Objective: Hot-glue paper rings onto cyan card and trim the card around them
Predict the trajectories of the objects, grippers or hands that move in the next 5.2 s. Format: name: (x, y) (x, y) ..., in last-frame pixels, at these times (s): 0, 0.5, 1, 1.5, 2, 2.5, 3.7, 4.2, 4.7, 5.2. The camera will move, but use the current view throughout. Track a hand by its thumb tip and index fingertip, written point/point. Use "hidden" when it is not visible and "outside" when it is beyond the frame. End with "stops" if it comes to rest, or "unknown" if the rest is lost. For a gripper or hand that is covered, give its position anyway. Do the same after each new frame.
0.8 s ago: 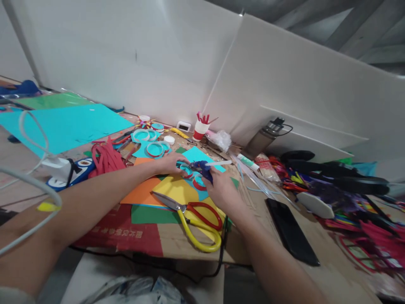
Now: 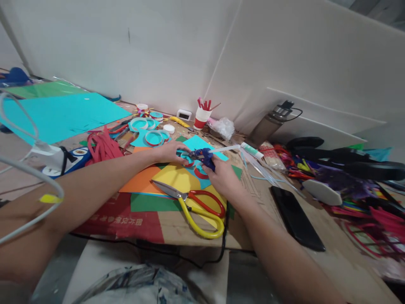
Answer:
blue hot glue gun: (204, 157) (205, 157) (201, 156) (204, 158) (204, 159) (205, 159) (219, 151) (222, 149) stops
left hand: (188, 164)/(191, 154) (188, 164)/(189, 152) (187, 164)/(188, 152) (189, 165)/(188, 153) (189, 164)/(188, 152) (190, 163)/(188, 152) (187, 144)/(185, 138) (194, 144)/(197, 136) (197, 144)/(200, 139) (199, 143)/(203, 139)
right hand: (204, 165)/(204, 163) (204, 165)/(204, 162) (201, 164)/(201, 162) (205, 166)/(206, 164) (205, 166)/(205, 164) (207, 166)/(207, 164) (215, 159)/(215, 158) (216, 158)/(216, 156) (219, 157)/(218, 156) (219, 156)/(220, 156)

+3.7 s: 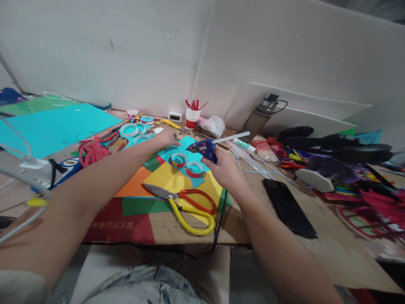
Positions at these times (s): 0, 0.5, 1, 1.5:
left hand: (179, 145)/(177, 140) (186, 145)/(189, 137) (189, 145)/(192, 139) (191, 143)/(195, 139)

